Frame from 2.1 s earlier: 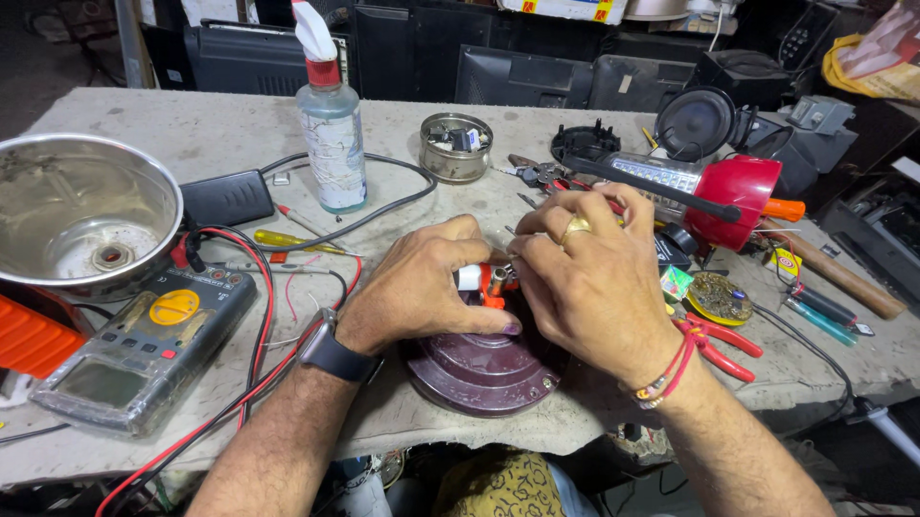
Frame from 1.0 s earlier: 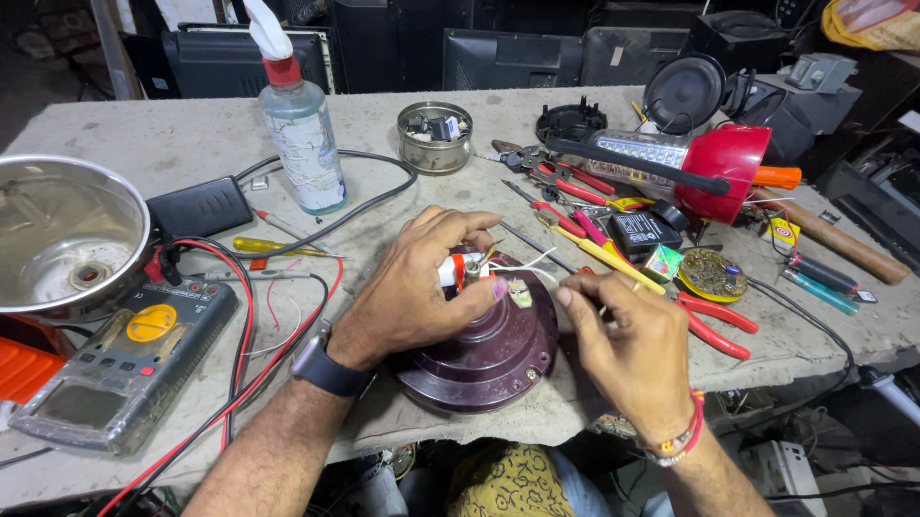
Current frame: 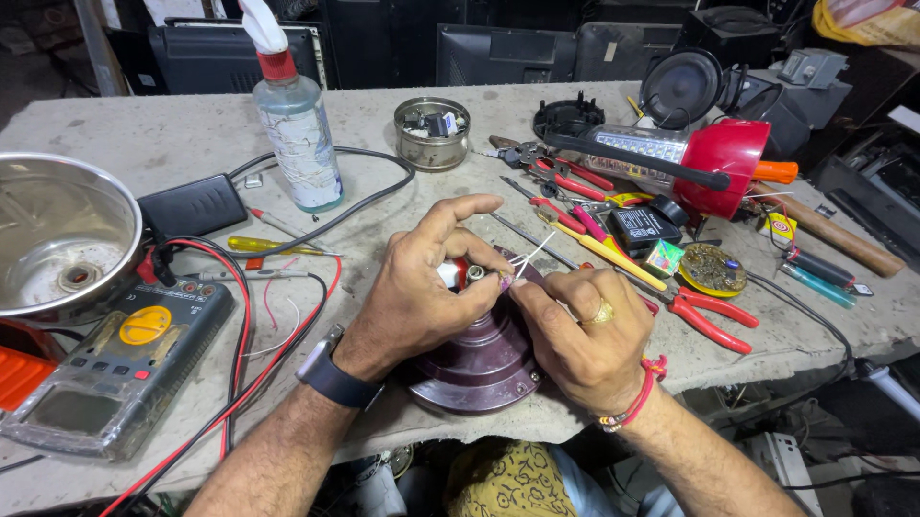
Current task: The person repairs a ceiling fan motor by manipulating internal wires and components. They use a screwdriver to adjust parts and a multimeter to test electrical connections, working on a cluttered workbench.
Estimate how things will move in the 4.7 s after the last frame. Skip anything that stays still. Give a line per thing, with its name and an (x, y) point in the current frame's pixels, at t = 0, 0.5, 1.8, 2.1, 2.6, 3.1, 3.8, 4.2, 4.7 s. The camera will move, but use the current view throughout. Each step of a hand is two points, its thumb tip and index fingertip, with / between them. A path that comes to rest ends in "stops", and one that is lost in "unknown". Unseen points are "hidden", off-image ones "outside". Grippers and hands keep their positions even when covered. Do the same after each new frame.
left hand: (496, 278)/(497, 201) (487, 284)/(496, 193) (513, 265)/(509, 264) (512, 265)/(510, 266) (509, 262)/(507, 261) (517, 264)/(508, 258) (513, 264)/(509, 259) (516, 264)/(509, 259) (522, 264)/(514, 261)
right hand: (526, 296)/(525, 283) (530, 290)/(521, 273) (518, 278)/(528, 271) (522, 273)/(533, 270) (520, 273)/(533, 271) (546, 283)/(550, 254) (527, 296)/(543, 269) (531, 278)/(542, 278) (534, 282)/(540, 270)

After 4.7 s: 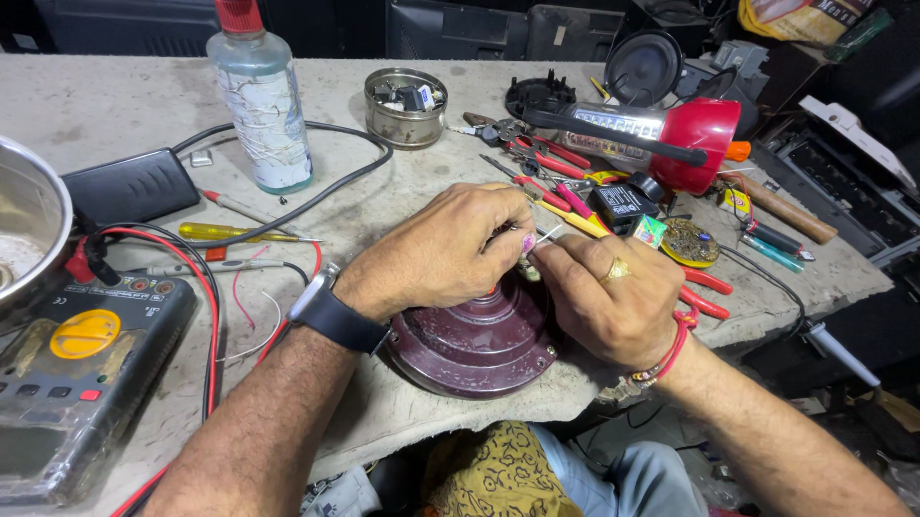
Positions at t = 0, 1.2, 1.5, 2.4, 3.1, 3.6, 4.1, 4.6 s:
thin white motor wires: (538, 243) (533, 241) (521, 251) (520, 246) (510, 250) (506, 263) (532, 270) (535, 279)
left hand: (526, 241)/(514, 238) (514, 245)/(506, 237) (513, 244)/(507, 237) (505, 243)/(508, 228) (487, 227)/(491, 219) (503, 226)/(504, 220) (515, 249)/(517, 233) (529, 250)/(528, 243)
right hand: (538, 258)/(548, 246) (541, 262)/(544, 250) (527, 254)/(533, 261) (539, 249)/(542, 237) (538, 252)/(533, 227) (528, 277)/(526, 267) (573, 281)/(567, 278) (562, 255)/(555, 261)

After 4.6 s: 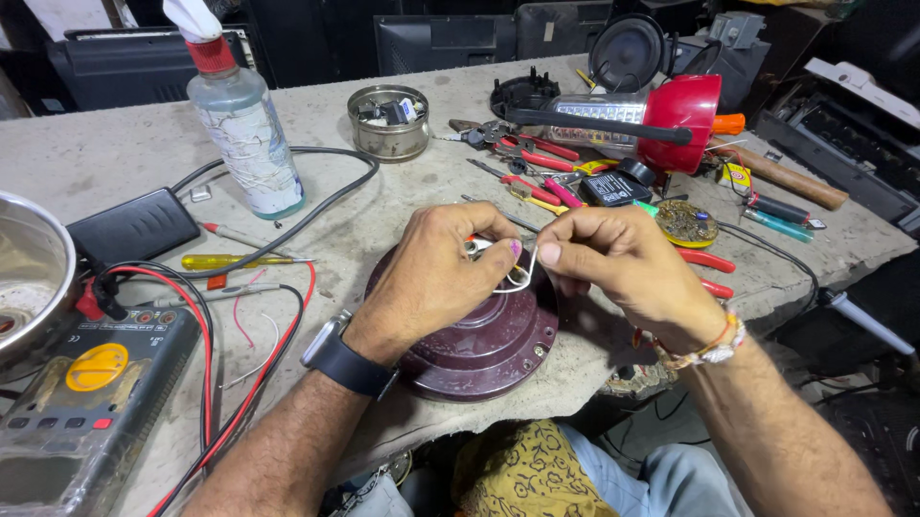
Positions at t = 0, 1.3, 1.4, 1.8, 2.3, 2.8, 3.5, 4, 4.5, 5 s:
left hand: (512, 247)/(512, 241) (514, 252)/(509, 247) (514, 252)/(508, 247) (516, 255)/(511, 249) (526, 257)/(513, 258) (519, 277)/(507, 267) (519, 287)/(515, 274) (520, 281)/(515, 269) (518, 287)/(516, 277) (518, 290)/(516, 278)
right hand: (547, 248)/(542, 256) (564, 248)/(561, 248) (560, 261)/(561, 259) (537, 263)/(541, 245) (539, 266)/(544, 257) (538, 272)/(537, 258) (541, 267)/(549, 278) (561, 278)/(537, 259) (550, 275)/(542, 256) (537, 286)/(534, 274)

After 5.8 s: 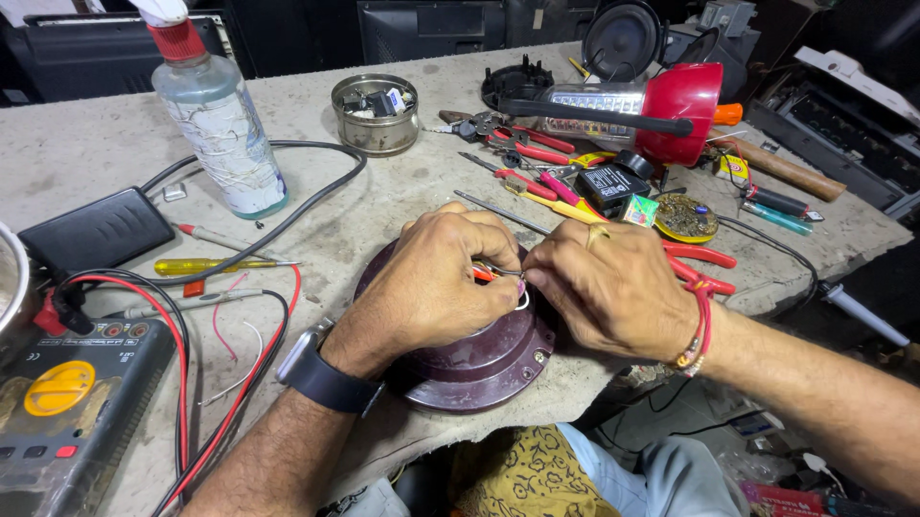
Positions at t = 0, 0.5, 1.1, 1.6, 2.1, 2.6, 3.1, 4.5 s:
thin white motor wires: (522, 289) (525, 292) (524, 289) (524, 289) (526, 275) (502, 275) (512, 278) (504, 271)
left hand: (513, 291)/(508, 277) (513, 289)/(512, 274) (509, 289)/(512, 278) (510, 291)/(509, 277) (521, 273)/(518, 257) (481, 242)/(495, 224) (489, 270)/(510, 204) (495, 250)/(500, 177)
right hand: (536, 283)/(543, 268) (553, 282)/(541, 260) (533, 271)/(531, 282) (555, 286)/(540, 267) (548, 250)/(545, 257) (532, 283)/(521, 283) (517, 303)/(510, 276) (515, 282)/(536, 268)

